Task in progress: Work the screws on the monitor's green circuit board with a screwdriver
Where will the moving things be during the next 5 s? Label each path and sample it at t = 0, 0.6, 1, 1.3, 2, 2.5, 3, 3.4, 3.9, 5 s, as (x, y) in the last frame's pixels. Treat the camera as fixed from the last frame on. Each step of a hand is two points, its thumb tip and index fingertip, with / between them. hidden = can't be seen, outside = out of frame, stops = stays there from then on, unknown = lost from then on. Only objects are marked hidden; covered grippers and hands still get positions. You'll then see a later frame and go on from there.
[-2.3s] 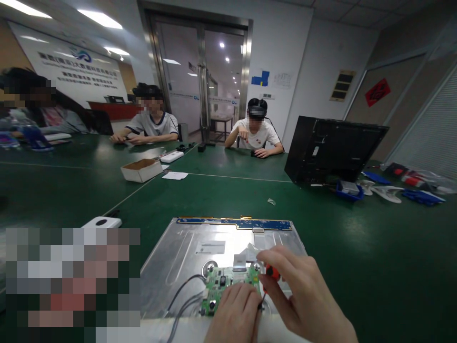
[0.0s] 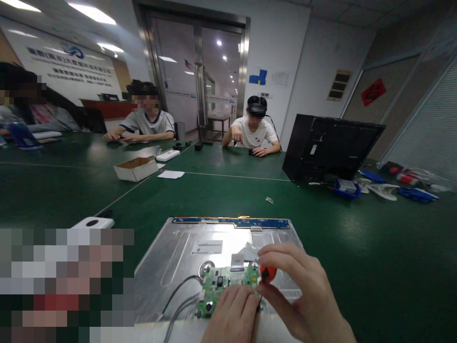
right hand: (263, 280)/(258, 269) (269, 274)/(251, 253) (269, 277)/(262, 258) (268, 277)/(251, 257) (270, 274)/(253, 258) (269, 278)/(267, 260) (266, 279)/(263, 263) (271, 279)/(263, 262) (269, 281)/(266, 260) (270, 282)/(263, 262)

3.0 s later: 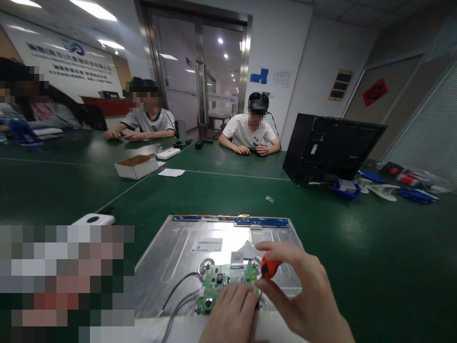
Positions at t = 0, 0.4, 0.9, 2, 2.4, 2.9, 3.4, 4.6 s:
right hand: (266, 276)/(263, 261) (271, 277)/(263, 260) (268, 278)/(266, 258) (269, 279)/(263, 259) (259, 282)/(260, 264) (267, 278)/(252, 258) (269, 277)/(252, 256) (273, 276)/(265, 259)

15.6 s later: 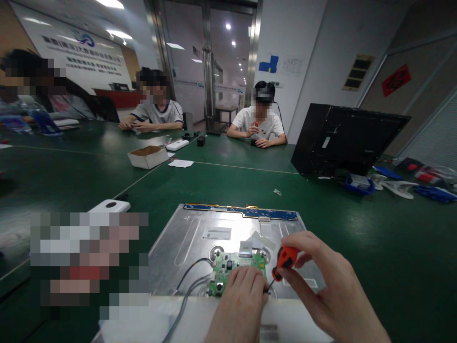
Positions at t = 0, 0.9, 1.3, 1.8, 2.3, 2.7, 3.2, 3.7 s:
orange and black screwdriver: (283, 263) (285, 264) (306, 260) (312, 245) (287, 274) (301, 264) (329, 251) (347, 249)
monitor panel with green circuit board: (236, 259) (236, 259) (236, 259) (236, 259) (237, 261) (256, 259) (297, 255) (319, 251)
left hand: (256, 293)/(268, 294) (256, 293)/(269, 293) (259, 299)/(270, 293) (182, 280)/(184, 261) (171, 291)/(175, 264) (187, 308)/(194, 270) (247, 340)/(253, 275) (285, 320)/(277, 263)
right hand: (288, 269)/(279, 247) (284, 271)/(284, 251) (307, 264)/(307, 246) (306, 252)/(296, 229) (283, 265)/(278, 266) (291, 255)/(291, 259) (318, 244)/(321, 252) (343, 247)/(337, 247)

